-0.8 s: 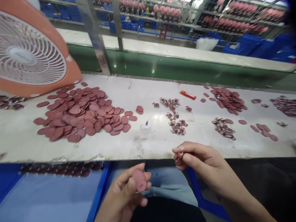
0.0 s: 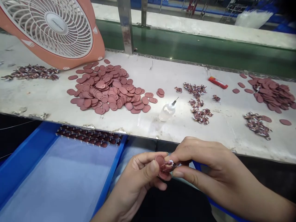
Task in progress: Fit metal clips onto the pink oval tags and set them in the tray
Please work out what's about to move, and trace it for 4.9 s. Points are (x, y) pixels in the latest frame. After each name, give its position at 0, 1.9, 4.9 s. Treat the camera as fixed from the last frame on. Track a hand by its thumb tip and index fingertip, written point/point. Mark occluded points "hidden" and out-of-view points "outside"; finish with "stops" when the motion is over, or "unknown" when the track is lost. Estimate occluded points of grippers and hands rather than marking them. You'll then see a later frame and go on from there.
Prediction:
pink oval tag: (162, 167) (149, 164) hidden
small brown and white clip: (170, 165) (154, 174) hidden
left hand: (160, 160)/(170, 160) (149, 164)/(158, 159) (127, 130)/(121, 120)
right hand: (173, 171)/(165, 168) (160, 177)/(147, 174) (196, 106)/(189, 101)

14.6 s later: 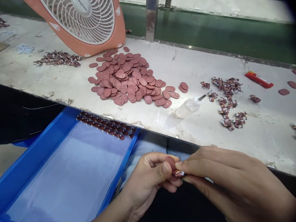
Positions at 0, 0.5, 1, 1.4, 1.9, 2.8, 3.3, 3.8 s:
pink oval tag: (171, 165) (171, 170) (162, 170) (166, 170) (165, 168) (119, 140) (126, 142) (127, 142)
small brown and white clip: (179, 174) (181, 179) (171, 180) (174, 181) (173, 177) (115, 143) (122, 143) (126, 143)
left hand: (172, 163)/(178, 165) (170, 169)/(179, 166) (166, 169)/(174, 168) (168, 169)/(175, 173) (161, 162)/(180, 169) (120, 142)/(120, 143) (126, 142)/(124, 141) (125, 139)/(123, 139)

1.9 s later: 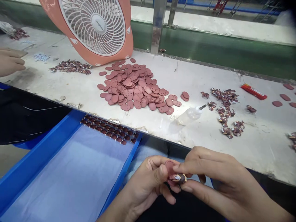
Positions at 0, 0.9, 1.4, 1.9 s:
pink oval tag: (171, 170) (123, 144) (128, 146) (130, 146)
small brown and white clip: (178, 179) (119, 147) (124, 147) (128, 147)
left hand: (168, 164)/(184, 172) (124, 146)/(124, 147) (128, 146)/(126, 146) (128, 143)/(126, 143)
right hand: (184, 179)/(174, 175) (149, 168)/(145, 163) (170, 163)/(165, 159) (183, 155)/(179, 151)

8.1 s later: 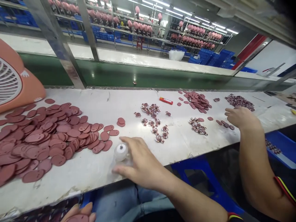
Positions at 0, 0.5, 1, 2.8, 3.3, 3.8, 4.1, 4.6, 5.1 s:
pink oval tag: hidden hidden (112, 221) outside outside outside outside outside outside
small brown and white clip: hidden hidden (162, 158) outside outside outside outside outside outside
right hand: (121, 164)/(122, 138) (160, 146)/(156, 145) (160, 163)/(159, 162) outside unknown

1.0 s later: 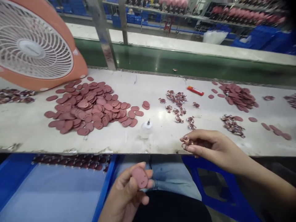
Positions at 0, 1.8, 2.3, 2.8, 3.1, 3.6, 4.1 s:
pink oval tag: (140, 178) (143, 193) (139, 215) (133, 199) (134, 194) (128, 189) (124, 183)
small brown and white clip: (187, 142) (148, 202) outside (139, 217) (136, 204) (132, 189) (127, 190)
left hand: (139, 175)/(143, 166) (143, 192)/(150, 185) outside/(146, 202) (133, 206)/(141, 192) (129, 193)/(141, 186) (122, 183)/(132, 186) (111, 183)/(134, 172)
right hand: (184, 146)/(182, 146) (154, 203)/(147, 211) unknown

